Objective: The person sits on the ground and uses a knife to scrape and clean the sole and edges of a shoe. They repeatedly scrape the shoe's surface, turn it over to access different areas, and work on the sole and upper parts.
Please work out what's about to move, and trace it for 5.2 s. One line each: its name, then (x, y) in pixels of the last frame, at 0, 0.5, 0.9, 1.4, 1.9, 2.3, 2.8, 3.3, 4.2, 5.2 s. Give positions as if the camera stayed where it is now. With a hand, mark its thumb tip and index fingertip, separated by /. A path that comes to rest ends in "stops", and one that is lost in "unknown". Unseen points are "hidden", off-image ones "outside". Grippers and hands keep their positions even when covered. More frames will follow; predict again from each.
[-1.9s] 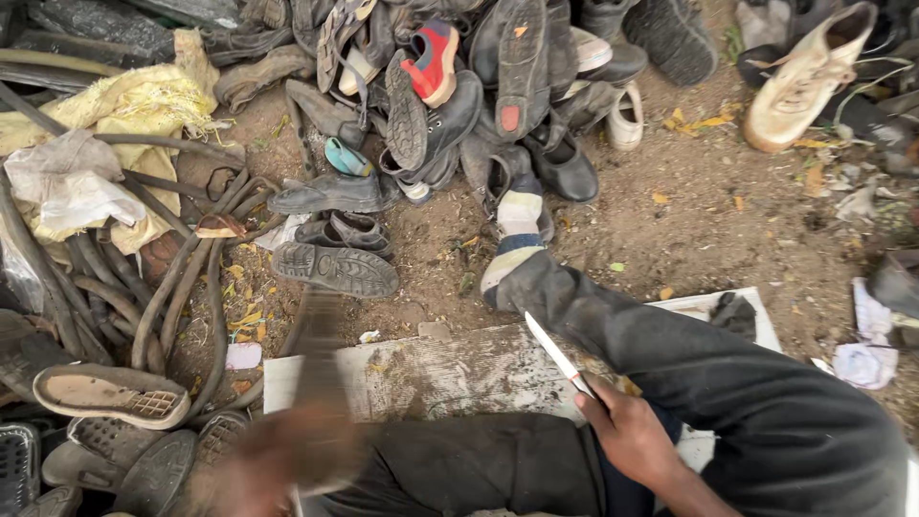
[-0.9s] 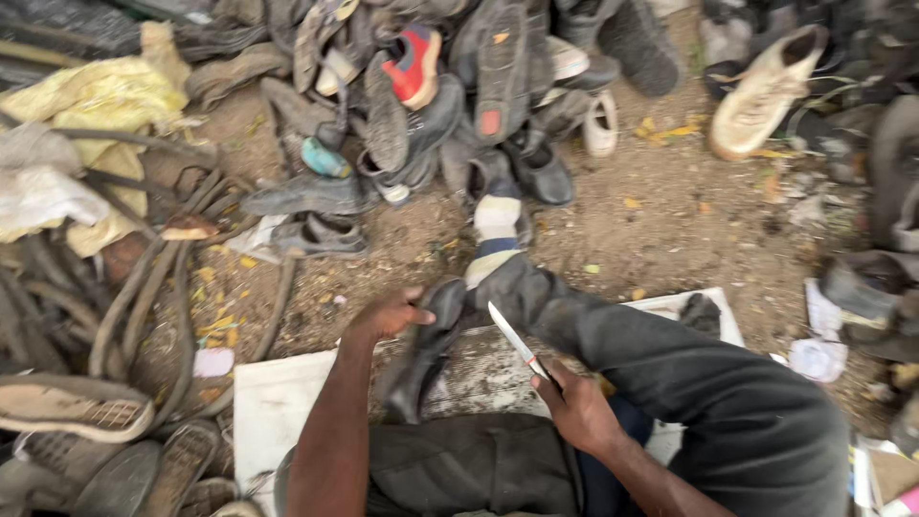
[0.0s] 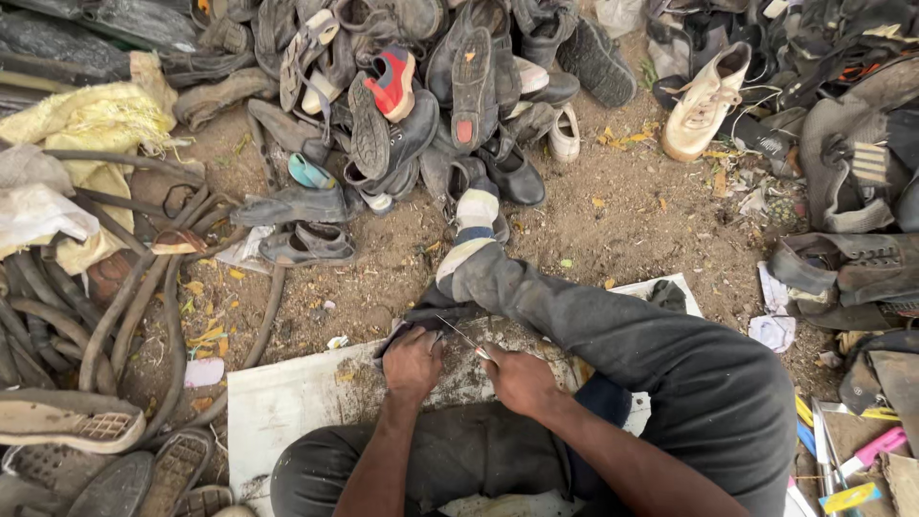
knife: (471, 345) (471, 349) (461, 351) (447, 358) (445, 391) (490, 399) (522, 395) (523, 374) (526, 375) (482, 363)
black shoe with strap: (427, 319) (424, 315) (425, 317) (429, 317) (432, 327) (465, 320) (497, 328) (508, 324) (470, 335) (441, 327)
left hand: (439, 341)/(432, 337) (435, 341)/(433, 334) (433, 338)/(429, 331) (433, 339)/(428, 333) (445, 364)/(427, 356) (483, 346)/(466, 359) (504, 336)/(507, 341) (494, 312)/(503, 322) (486, 353)/(486, 351) (451, 323)/(452, 323)
right hand: (485, 360)/(488, 347) (486, 369)/(489, 355) (471, 353)/(465, 360) (447, 368)/(451, 388) (449, 403)/(459, 419) (495, 417)/(495, 415) (522, 411)/(524, 403) (520, 397)/(513, 411) (524, 389)/(527, 395) (481, 368)/(485, 367)

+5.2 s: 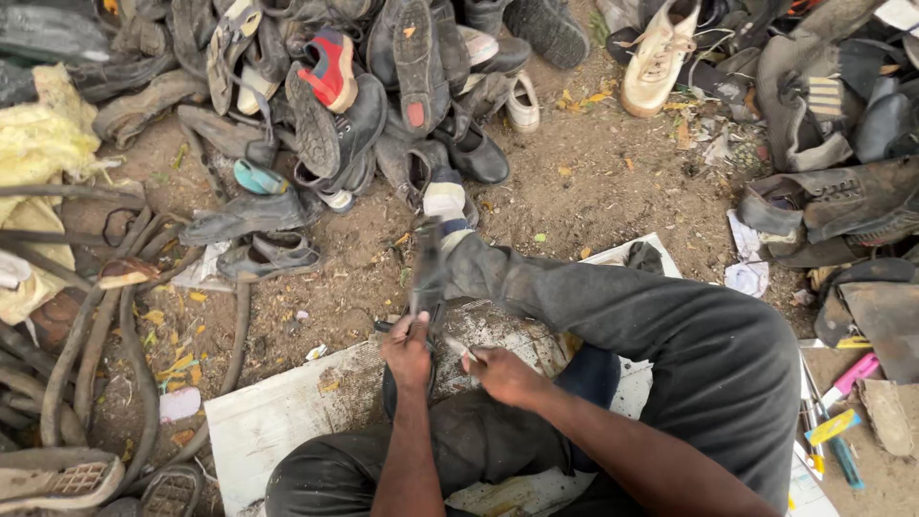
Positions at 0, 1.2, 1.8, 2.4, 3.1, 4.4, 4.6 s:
knife: (464, 352) (475, 385) (484, 402) (469, 425) (459, 388) (479, 366) (461, 376)
black shoe with strap: (416, 323) (422, 318) (432, 332) (442, 346) (434, 351) (429, 343) (422, 341)
left hand: (426, 317)/(428, 317) (448, 366)/(439, 360) (453, 353)/(453, 353) (426, 352)/(427, 339) (419, 383)/(412, 384) (405, 355)/(388, 361) (422, 351)/(391, 354)
right hand: (463, 358)/(467, 356) (472, 390)/(475, 387) (484, 410)/(490, 411) (459, 439)/(466, 431) (470, 398)/(465, 377) (498, 395)/(492, 381) (477, 388)/(469, 371)

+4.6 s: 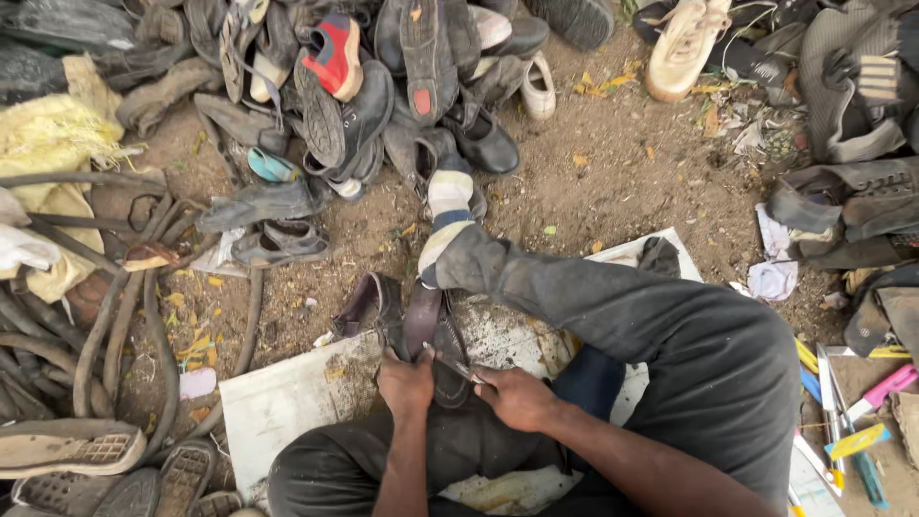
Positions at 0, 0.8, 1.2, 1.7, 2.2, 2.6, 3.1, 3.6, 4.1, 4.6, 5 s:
knife: (462, 371) (482, 361) (476, 335) (454, 344) (470, 329) (481, 351) (441, 323) (442, 332) (431, 328) (429, 338) (425, 372)
black shoe with strap: (428, 333) (454, 340) (352, 382) hidden hidden hidden hidden hidden hidden hidden hidden
small grey-brown shoe: (281, 244) (281, 244) (281, 244) (281, 226) (377, 314) (408, 301) (407, 309) (405, 313) (404, 305) (405, 309) (406, 320)
left hand: (428, 343)/(397, 344) (451, 308)/(431, 285) (390, 370)/(381, 377) (330, 219)/(293, 218) (397, 371)/(376, 347) (415, 342)/(410, 334) (426, 332)/(415, 321) (424, 333)/(414, 326) (412, 323)/(405, 315) (411, 327)/(411, 324) (402, 327)/(395, 322)
right hand: (477, 384)/(471, 366) (507, 392)/(502, 365) (496, 367)/(496, 341) (482, 384)/(480, 360) (487, 363)/(490, 337) (501, 389)/(500, 355) (446, 332)/(440, 309) (465, 356)/(456, 328) (437, 337)/(435, 322) (429, 353)/(429, 351) (426, 380)/(424, 365)

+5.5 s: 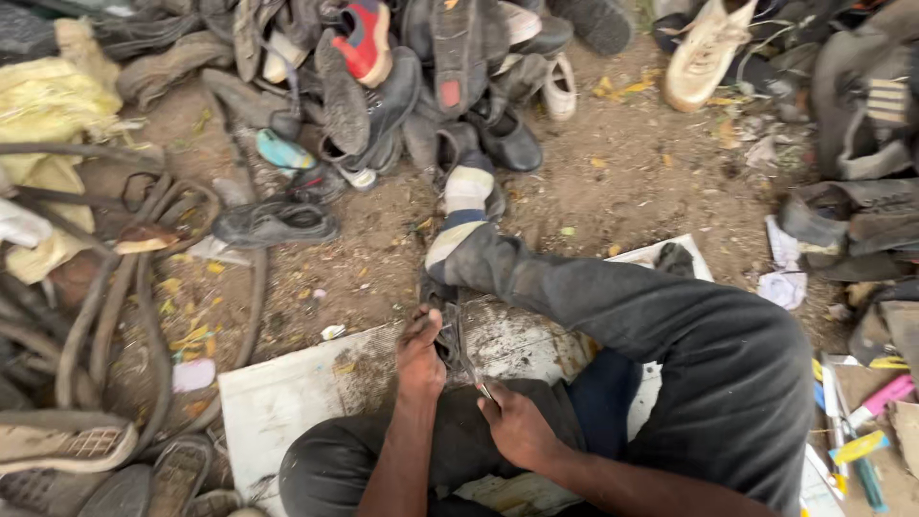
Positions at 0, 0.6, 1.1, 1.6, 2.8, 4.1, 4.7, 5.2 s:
knife: (477, 379) (477, 365) (468, 374) (493, 359) (490, 344) (478, 350) (484, 405) (495, 388)
small grey-brown shoe: (445, 327) (458, 313) (464, 319) (485, 309) (449, 340) (444, 339) (432, 344) (440, 342)
left hand: (434, 319)/(428, 308) (430, 314)/(440, 304) (467, 367)/(470, 334) (499, 324)/(488, 322) (457, 319)/(449, 317) (438, 324)/(435, 320) (427, 314)/(428, 312) (468, 353)/(455, 352)
right hand: (476, 387)/(477, 370) (475, 384)/(477, 389) (460, 376)/(455, 378) (482, 372)/(478, 377) (494, 360)/(493, 341) (478, 376)/(473, 353) (498, 429)/(502, 429) (503, 403)/(499, 390)

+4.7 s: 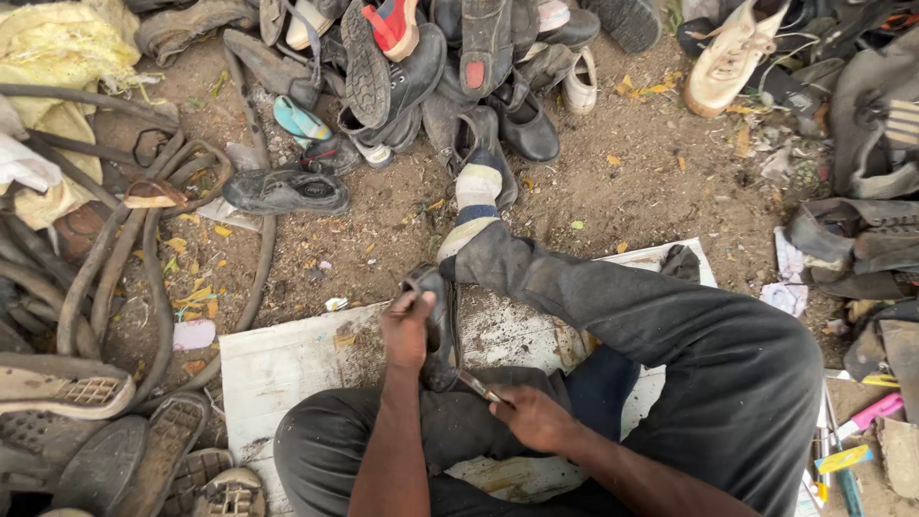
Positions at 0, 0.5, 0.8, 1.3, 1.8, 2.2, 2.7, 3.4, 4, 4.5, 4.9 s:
knife: (481, 388) (493, 371) (502, 360) (506, 389) (502, 402) (440, 308) (498, 366) (500, 346) (505, 361) (489, 368) (497, 351)
small grey-brown shoe: (435, 323) (443, 321) (450, 316) (470, 318) (459, 322) (446, 318) (464, 334) (452, 321) (451, 323) (469, 323) (469, 323)
left hand: (432, 293)/(432, 291) (469, 335)/(456, 333) (473, 324)/(469, 327) (465, 320)/(459, 299) (462, 329)/(449, 333) (443, 348)/(424, 337) (466, 380)/(448, 375) (461, 315)/(426, 312) (455, 322)/(418, 319) (275, 330)/(244, 334) (737, 270)/(753, 194)
right hand: (494, 412)/(497, 412) (500, 387)/(497, 375) (501, 375)/(501, 354) (505, 412)/(508, 393) (508, 428)/(511, 400) (460, 325)/(451, 302) (524, 393)/(499, 353) (514, 355)/(505, 334) (516, 364)/(511, 347) (504, 391)/(494, 363) (517, 383)/(508, 356)

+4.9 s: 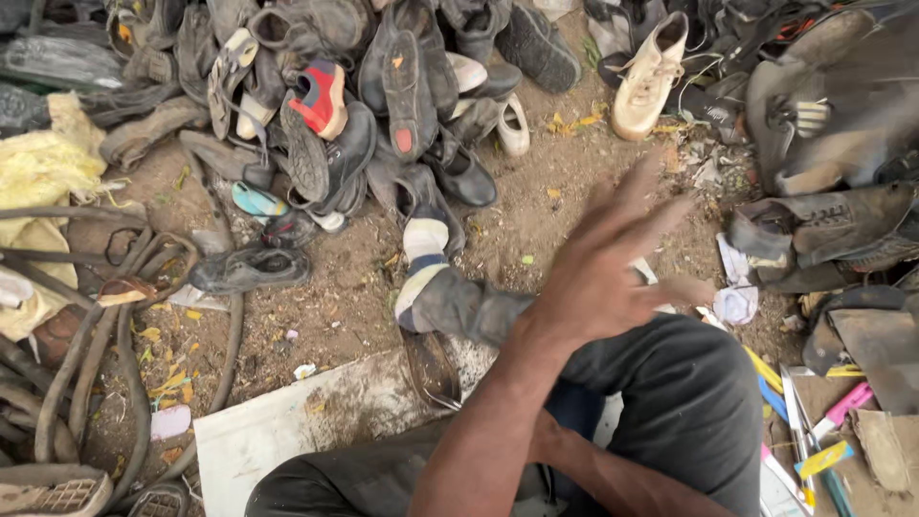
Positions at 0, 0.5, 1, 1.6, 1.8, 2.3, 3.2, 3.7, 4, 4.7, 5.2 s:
knife: (459, 392) (465, 369) (458, 362) (449, 373) (464, 386) (444, 358) (414, 382) (425, 399) (430, 410) (432, 423) (452, 414)
small grey-brown shoe: (429, 368) (423, 365) (385, 352) hidden hidden hidden hidden hidden hidden hidden hidden
dusty dark grey shoe: (251, 270) (251, 270) (251, 270) (251, 270) (246, 266) (359, 352) (406, 354) (399, 362) (399, 363) (406, 365) (429, 365)
left hand: (632, 286)/(623, 219) (409, 381)/(415, 392) (367, 342)/(371, 350) (260, 340)/(243, 334) (317, 264)/(286, 270) (354, 418)/(334, 389) (403, 399)/(398, 384) (400, 397)/(396, 390) (393, 396)/(384, 389) (405, 394)/(398, 388) (444, 392)/(440, 385)
right hand: (482, 421)/(472, 395) (489, 397)/(485, 369) (486, 396)/(475, 361) (480, 402)/(473, 372) (492, 410)/(480, 382) (468, 390)/(458, 358) (440, 408)/(432, 376) (450, 427)/(441, 393) (462, 443)/(458, 410) (435, 429)/(435, 427) (453, 430)/(450, 443)

